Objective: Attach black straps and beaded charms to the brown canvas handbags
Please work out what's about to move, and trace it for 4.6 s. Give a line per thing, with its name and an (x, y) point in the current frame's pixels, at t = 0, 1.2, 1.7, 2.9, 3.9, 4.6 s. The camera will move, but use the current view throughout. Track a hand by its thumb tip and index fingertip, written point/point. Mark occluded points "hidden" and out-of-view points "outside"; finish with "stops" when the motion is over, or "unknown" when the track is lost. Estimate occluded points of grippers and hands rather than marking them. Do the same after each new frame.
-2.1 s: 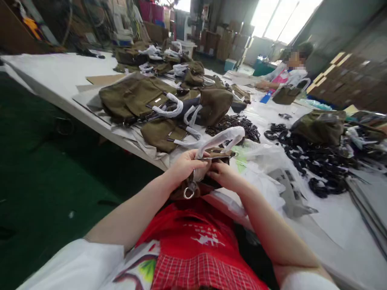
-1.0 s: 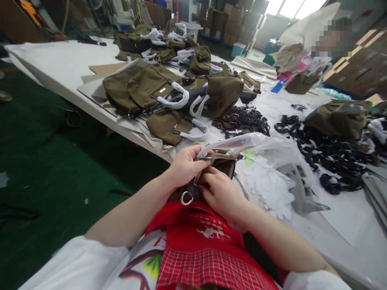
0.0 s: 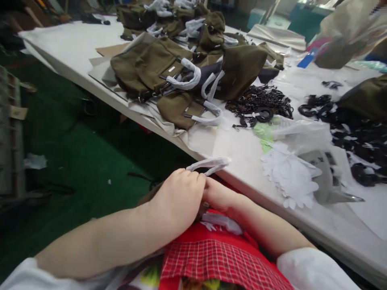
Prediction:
small brown canvas handbag with wrapped handles: (197, 205) (227, 202) (235, 194) (228, 201) (216, 198) (213, 199)
small white paper piece: hidden hidden hidden (284, 155) (239, 184) (235, 182)
left hand: (196, 190)/(203, 184) (253, 182)/(250, 188) (261, 183)/(256, 187) (251, 185)/(248, 189) (236, 178)/(234, 185) (233, 179)/(232, 185)
right hand: (184, 190)/(190, 195) (227, 183)/(223, 188) (285, 166)/(277, 156) (290, 162)/(284, 159) (243, 189)/(240, 196) (236, 186)/(234, 193)

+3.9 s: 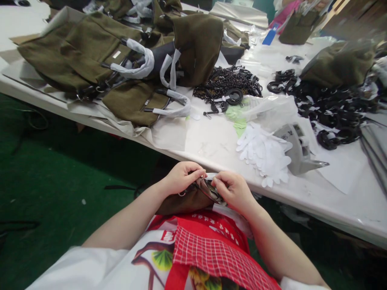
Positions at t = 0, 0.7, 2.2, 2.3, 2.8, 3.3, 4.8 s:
small brown canvas handbag with wrapped handles: (186, 199) (183, 201) (172, 201) (175, 199) (175, 191) (188, 181) (182, 183)
coiled black strap: (219, 106) (219, 106) (219, 106) (219, 106) (219, 106) hidden (208, 143)
left hand: (205, 172)/(206, 179) (202, 174)/(204, 180) (181, 184)/(183, 187) (179, 179)/(179, 185) (201, 127)/(204, 125) unknown
right hand: (215, 181)/(214, 190) (208, 180)/(208, 188) (186, 184)/(189, 192) (188, 182)/(187, 186) (193, 177)/(187, 184) (204, 177)/(196, 182) (198, 167)/(200, 162)

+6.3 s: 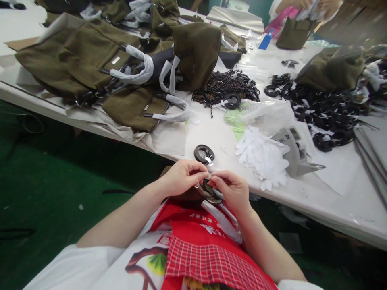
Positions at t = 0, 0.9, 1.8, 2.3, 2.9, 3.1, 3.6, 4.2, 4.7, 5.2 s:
small brown canvas handbag with wrapped handles: (190, 193) (186, 192) (182, 190) (182, 191) (186, 186) (183, 183) (178, 179) (176, 182) (185, 186) (185, 186)
dark beaded cord charm: hidden hidden hidden hidden hidden hidden hidden (204, 104) (204, 137) (207, 149)
left hand: (209, 176)/(208, 181) (209, 172)/(204, 179) (200, 175)/(201, 181) (202, 179)/(203, 184) (196, 169)/(196, 177) (183, 155)/(182, 162) (170, 148)/(170, 150) (165, 153)/(167, 151) (197, 140)/(196, 128) (192, 146)/(197, 146)
right hand: (212, 179)/(211, 177) (205, 178)/(204, 185) (205, 179)/(205, 178) (204, 184)/(202, 184) (203, 173)/(199, 170) (216, 141)/(215, 140) (219, 122)/(219, 119) (204, 106)/(205, 107) (214, 140)/(207, 142) (219, 149)/(212, 150)

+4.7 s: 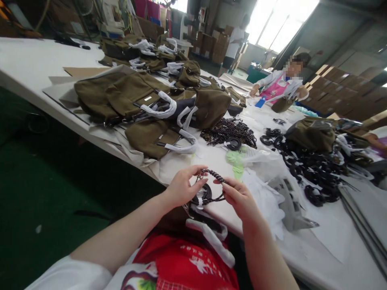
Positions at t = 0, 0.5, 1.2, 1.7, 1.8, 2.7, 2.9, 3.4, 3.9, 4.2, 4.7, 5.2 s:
small brown canvas handbag with wrapped handles: (184, 222) (184, 222) (184, 222) (184, 222) (184, 222) (185, 220) (188, 222) (177, 218) (179, 224) (173, 222) (175, 230) (175, 234)
dark beaded cord charm: (213, 179) (215, 190) (211, 210) (214, 207) (215, 207) (247, 218) (255, 216) (225, 215) (251, 222) (215, 213) (213, 209) (213, 208)
left hand: (207, 181)/(207, 169) (204, 188)/(206, 187) (210, 211)/(216, 194) (215, 205)/(219, 207) (215, 204)/(216, 209) (217, 254)/(217, 253) (189, 184)/(190, 186) (185, 181)/(188, 164) (195, 219)/(196, 206) (185, 214)/(184, 212) (195, 216)/(191, 215) (199, 213)/(193, 212)
right hand: (222, 183)/(214, 183) (225, 193)/(217, 191) (215, 208)/(212, 209) (222, 203)/(218, 205) (223, 204)/(219, 207) (269, 222)/(263, 229) (275, 223)/(272, 230) (237, 224)/(232, 230) (248, 232)/(242, 239) (203, 223)/(202, 229) (203, 217)/(200, 220) (199, 221)/(196, 229)

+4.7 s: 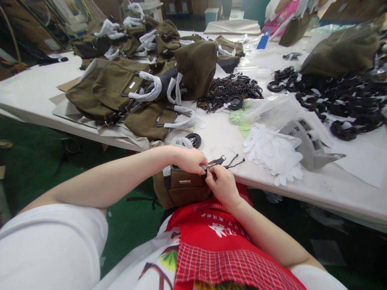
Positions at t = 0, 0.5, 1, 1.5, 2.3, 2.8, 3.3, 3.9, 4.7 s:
small brown canvas handbag with wrapped handles: (183, 185) (183, 186) (185, 186) (177, 181) (338, 41) stops
small brown canvas handbag with wrapped handles: (149, 120) (149, 120) (149, 120) (149, 120) (149, 120) (147, 116) (161, 211) (193, 191) (202, 200)
left hand: (202, 174)/(200, 175) (206, 171)/(201, 172) (210, 169)/(204, 172) unknown
right hand: (211, 174)/(209, 177) (207, 177)/(207, 184) (209, 180)/(207, 180) (197, 192)/(197, 183) (249, 136)/(249, 136) (240, 158)/(239, 162) unknown

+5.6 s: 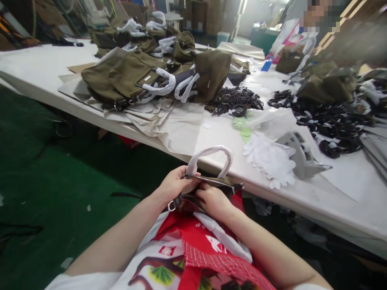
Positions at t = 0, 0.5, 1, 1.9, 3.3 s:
small brown canvas handbag with wrapped handles: (203, 195) (200, 180) (204, 185) (203, 184) (197, 186)
small light green tag: hidden hidden (243, 130) (247, 135) (201, 177)
left hand: (199, 179)/(197, 173) (190, 161)/(192, 158) (191, 166)/(189, 160) (190, 165)/(177, 166) (184, 173)/(199, 167)
right hand: (197, 200)/(197, 201) (203, 191)/(200, 187) (243, 135)/(242, 139) (249, 136)/(248, 137) (210, 174)/(206, 175)

